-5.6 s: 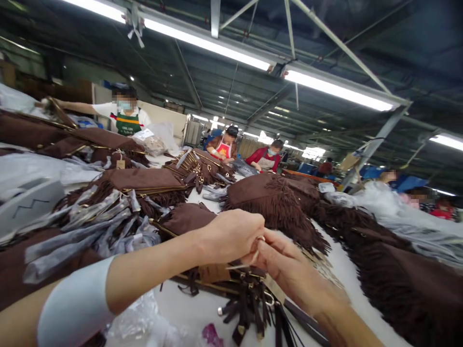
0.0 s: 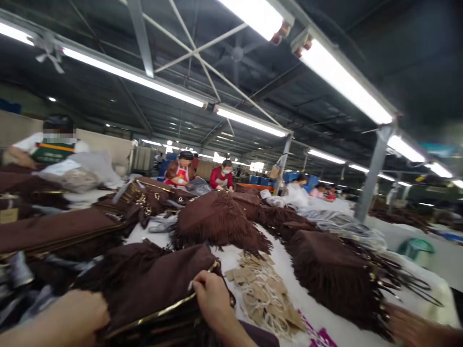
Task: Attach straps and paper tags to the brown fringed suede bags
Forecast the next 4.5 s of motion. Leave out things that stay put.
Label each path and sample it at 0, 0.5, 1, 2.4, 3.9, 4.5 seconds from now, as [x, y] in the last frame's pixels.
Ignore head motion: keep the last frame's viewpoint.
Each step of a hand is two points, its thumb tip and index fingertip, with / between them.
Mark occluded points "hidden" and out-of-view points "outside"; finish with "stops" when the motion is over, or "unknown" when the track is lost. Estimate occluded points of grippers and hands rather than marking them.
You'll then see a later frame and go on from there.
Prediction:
brown fringed suede bag: [152, 287] [135, 283] [159, 264] [144, 287] stops
brown paper tag with string: hidden hidden [245, 309] [231, 296] [240, 303] [241, 301]

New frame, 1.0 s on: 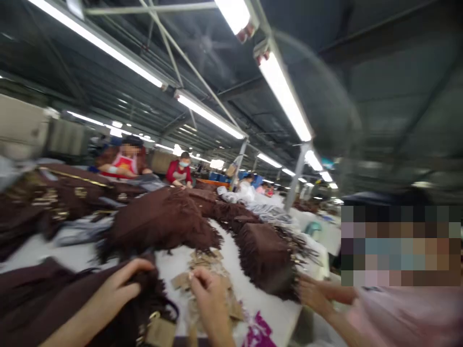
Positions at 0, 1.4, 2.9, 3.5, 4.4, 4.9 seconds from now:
brown fringed suede bag: [65, 304] outside stops
brown paper tag with string: [193, 330] [178, 317] [188, 324] [189, 321] [190, 322] [181, 320]
left hand: [150, 290]/[164, 277] [152, 287]/[158, 280] [164, 288]/[168, 296] [164, 293]/[168, 298] stops
right hand: [190, 280]/[187, 290] [163, 281]/[158, 295] [170, 273]/[169, 287] [170, 277]/[169, 287] [173, 277]/[171, 288] [167, 286]/[171, 284]

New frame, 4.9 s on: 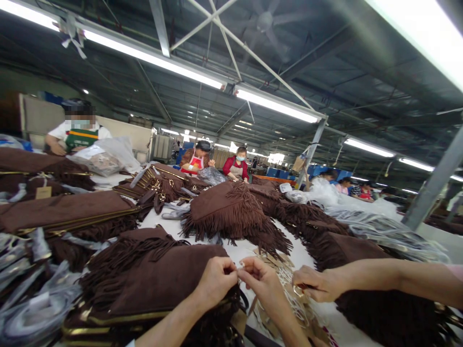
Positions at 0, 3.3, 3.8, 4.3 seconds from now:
brown fringed suede bag: [228, 210] [153, 271] stops
left hand: [236, 274]/[238, 281] [235, 273]/[236, 272] [236, 278]/[237, 270] [212, 277]/[225, 271]
right hand: [238, 269]/[240, 269] [227, 284]/[214, 279] [226, 280]/[218, 262] [223, 286]/[211, 277]

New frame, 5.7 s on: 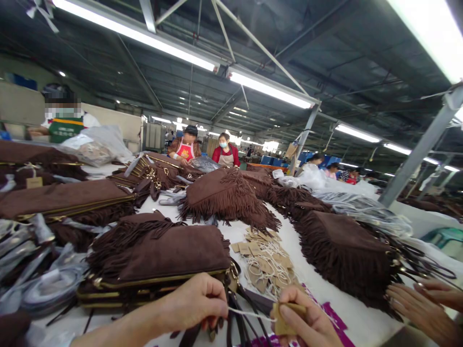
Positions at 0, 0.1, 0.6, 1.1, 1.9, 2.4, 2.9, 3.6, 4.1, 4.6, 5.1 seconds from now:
brown paper tag with string: [289, 319] [276, 313] [281, 316] [266, 303] hidden hidden [249, 291] [249, 288] [251, 284] [248, 283] [249, 274]
left hand: [226, 313]/[225, 320] [228, 298]/[226, 310] [241, 270]/[239, 257] [215, 258]/[226, 258] [213, 257]/[226, 256] [219, 252]/[229, 255] [228, 257]/[226, 260] [218, 257]/[221, 248] [218, 258]/[221, 248] [221, 254]/[222, 254] [229, 229]/[230, 233]
right hand: [275, 307]/[276, 310] [266, 310]/[265, 298] [257, 255]/[254, 269] [232, 268]/[233, 282] [235, 259]/[232, 272] [234, 251]/[229, 259] [228, 253]/[223, 253] [232, 249]/[231, 256] [230, 252]/[228, 258] [226, 251]/[224, 256] [225, 243]/[227, 249]

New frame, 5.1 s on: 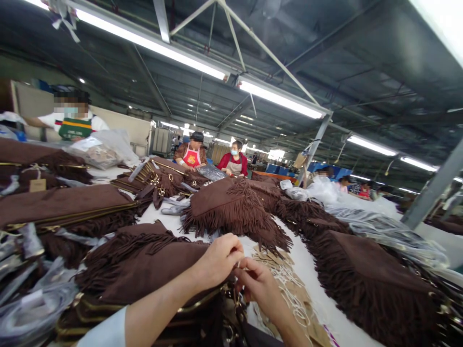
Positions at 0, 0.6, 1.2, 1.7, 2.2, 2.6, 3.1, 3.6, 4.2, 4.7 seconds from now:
brown paper tag with string: [263, 316] hidden hidden hidden hidden hidden hidden hidden [247, 292] [249, 299]
left hand: [238, 253]/[239, 258] [236, 280]/[238, 287] [230, 282]/[232, 284] [228, 282]/[232, 286] [234, 277]/[239, 282] [237, 278]/[235, 283] [235, 280]/[234, 286] [233, 279]/[234, 283] [227, 268]/[225, 266] [242, 297]/[251, 287]
right hand: [233, 270]/[235, 276] [234, 270]/[236, 279] [233, 273]/[236, 274] [236, 275]/[240, 274] [239, 270]/[241, 275] [238, 271]/[240, 276] [237, 274]/[241, 273] [239, 278]/[243, 279] [248, 285]/[247, 267] [237, 281]/[242, 271]

